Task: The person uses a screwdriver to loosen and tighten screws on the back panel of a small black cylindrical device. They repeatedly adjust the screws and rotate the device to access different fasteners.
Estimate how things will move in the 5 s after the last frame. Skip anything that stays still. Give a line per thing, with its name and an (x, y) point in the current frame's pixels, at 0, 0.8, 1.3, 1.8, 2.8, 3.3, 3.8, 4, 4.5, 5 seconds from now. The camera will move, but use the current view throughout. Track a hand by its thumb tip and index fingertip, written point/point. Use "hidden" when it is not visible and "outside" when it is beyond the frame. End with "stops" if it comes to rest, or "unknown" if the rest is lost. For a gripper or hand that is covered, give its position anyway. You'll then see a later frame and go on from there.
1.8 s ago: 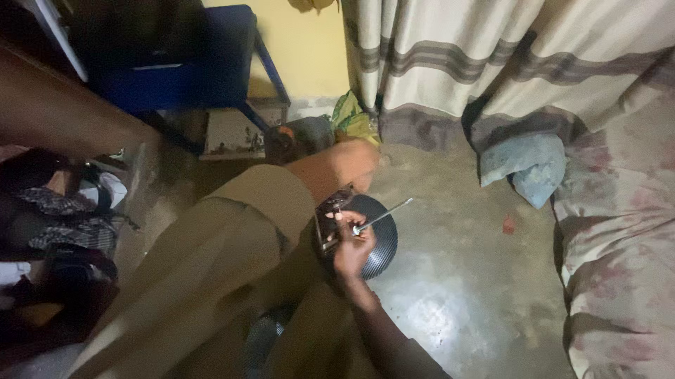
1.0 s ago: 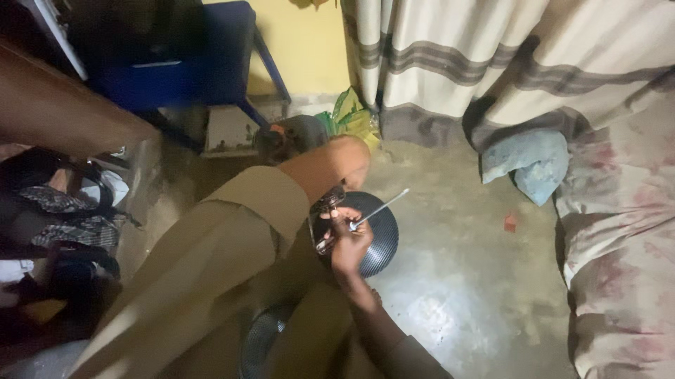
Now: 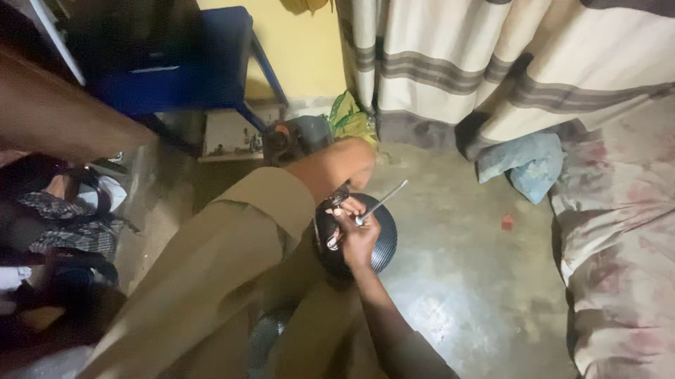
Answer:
screwdriver with red and white handle: (366, 215) (366, 213) (361, 207) (358, 204) (357, 205) (353, 204) (354, 205) (352, 206) (350, 206) (377, 286)
left hand: (358, 183)/(357, 175) (382, 172)/(383, 158) (287, 234)/(260, 172) (314, 207)/(313, 190) (320, 201)/(325, 195) (307, 202)/(316, 194) (313, 201)/(317, 197) (314, 200)/(317, 196) (306, 198)/(328, 191) (307, 201)/(312, 182)
right hand: (338, 212)/(344, 200) (339, 210)/(343, 201) (332, 208)/(342, 211) (332, 203)/(335, 205) (331, 205)/(336, 200) (327, 204)/(331, 203) (330, 205)/(334, 202) (327, 203)/(330, 204) (325, 206)/(332, 206) (374, 273)/(374, 267)

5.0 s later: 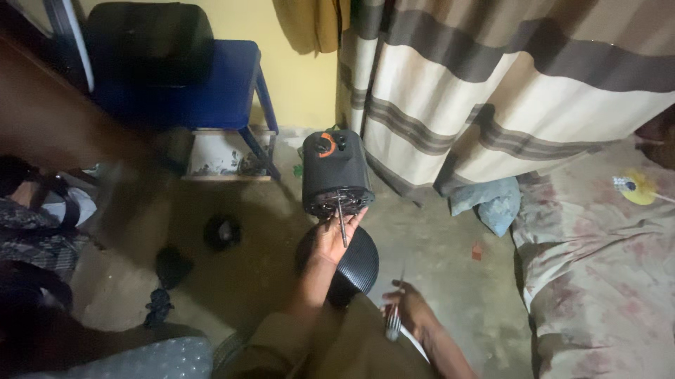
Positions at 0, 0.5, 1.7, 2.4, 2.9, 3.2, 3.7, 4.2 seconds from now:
screwdriver with red and white handle: (398, 300) (381, 271) (377, 268) (376, 267) (367, 268) (371, 268) stops
right hand: (396, 286)/(391, 282) (382, 298)/(387, 273) (376, 291)/(382, 269) (373, 291)/(383, 285) (378, 284)/(364, 288) (363, 297)/(371, 286) stops

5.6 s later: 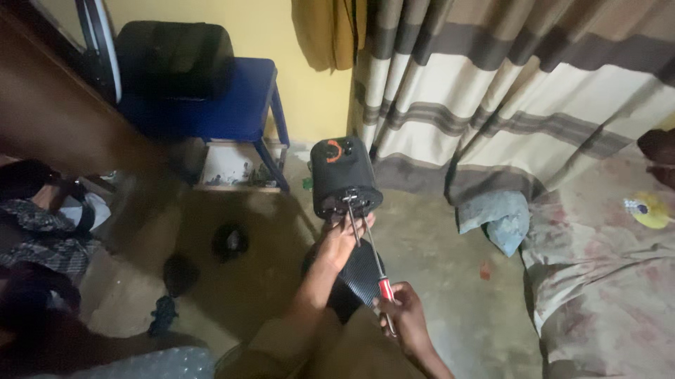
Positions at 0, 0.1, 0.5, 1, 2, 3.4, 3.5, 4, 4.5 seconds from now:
screwdriver with red and white handle: (382, 276) (385, 276) (381, 275) (386, 273) (374, 275) (371, 268) (373, 269) stops
left hand: (349, 220)/(355, 210) (348, 220)/(352, 214) (347, 221)/(318, 184) (349, 229)/(360, 222) (354, 212)/(354, 228) (365, 180)/(354, 142) (363, 182)/(354, 146) stops
right hand: (376, 300)/(385, 296) (382, 296)/(387, 291) (388, 288)/(380, 289) (388, 293)/(389, 286) (386, 287)/(370, 290) (383, 284)/(372, 282) (374, 286)/(371, 279) (388, 271)/(369, 280) (368, 298)/(382, 277)

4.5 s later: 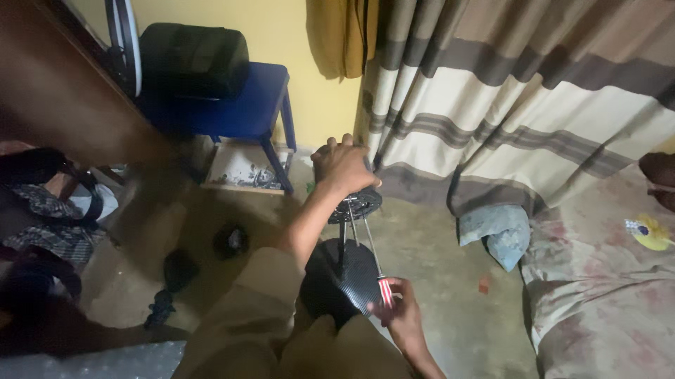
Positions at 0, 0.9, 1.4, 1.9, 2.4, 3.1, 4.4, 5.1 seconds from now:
right hand: (371, 301)/(385, 282) (398, 287)/(386, 291) (393, 292)/(385, 286) (383, 290)/(370, 293) (389, 286)/(378, 290) (387, 288)/(396, 288) (378, 295)/(384, 284) (378, 289)/(372, 289)

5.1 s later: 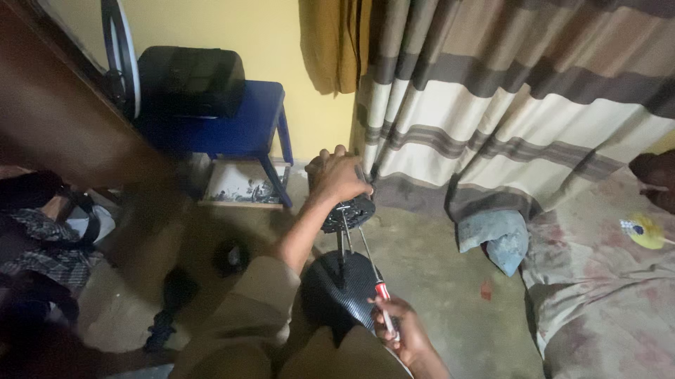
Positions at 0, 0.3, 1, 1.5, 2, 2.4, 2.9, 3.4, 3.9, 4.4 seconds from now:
left hand: (367, 196)/(358, 169) (365, 188)/(326, 145) (338, 241)/(348, 249) (359, 241)/(362, 244) (353, 246)/(362, 247) (374, 263)/(379, 259) (373, 257)/(377, 257) (372, 259)/(378, 253) (371, 254)/(375, 257) (397, 345)/(410, 347)
right hand: (377, 300)/(371, 300) (376, 312)/(387, 300) (380, 309)/(387, 291) (386, 302)/(388, 294) (386, 300)/(394, 303) (377, 308)/(390, 294) (377, 304)/(385, 290) (381, 299)/(390, 289) (391, 300)/(386, 291) (392, 304)/(386, 295)

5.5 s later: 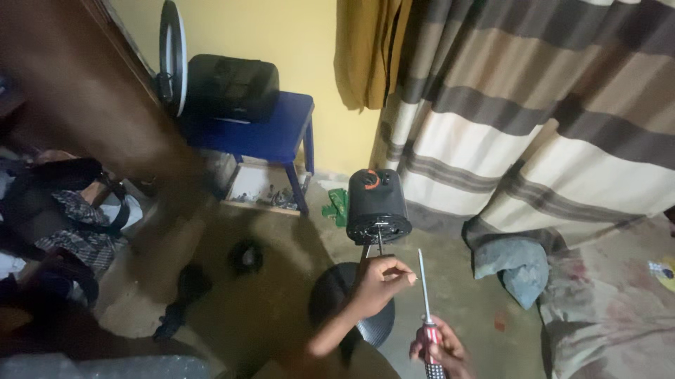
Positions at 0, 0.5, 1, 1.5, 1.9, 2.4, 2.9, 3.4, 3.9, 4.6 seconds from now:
screwdriver with red and white handle: (428, 316) (433, 286) (438, 260) (429, 217) (426, 217) (444, 257) (396, 310) (386, 292) (369, 278) (378, 253)
left hand: (411, 277)/(409, 277) (402, 284)/(402, 283) (374, 241)/(369, 240) (363, 205)/(347, 191) (354, 207)/(343, 197) (339, 265)/(347, 263) (387, 308)/(387, 311) (370, 289)/(376, 296) (361, 274)/(369, 280) (360, 244)/(356, 246)
right hand: (425, 341)/(422, 313) (408, 290)/(406, 289) (418, 263)/(415, 258) (415, 220)/(412, 220) (411, 221)/(410, 219) (428, 256)/(424, 259) (390, 321)/(389, 322) (377, 301)/(378, 294) (366, 282)/(376, 281) (371, 255)/(377, 250)

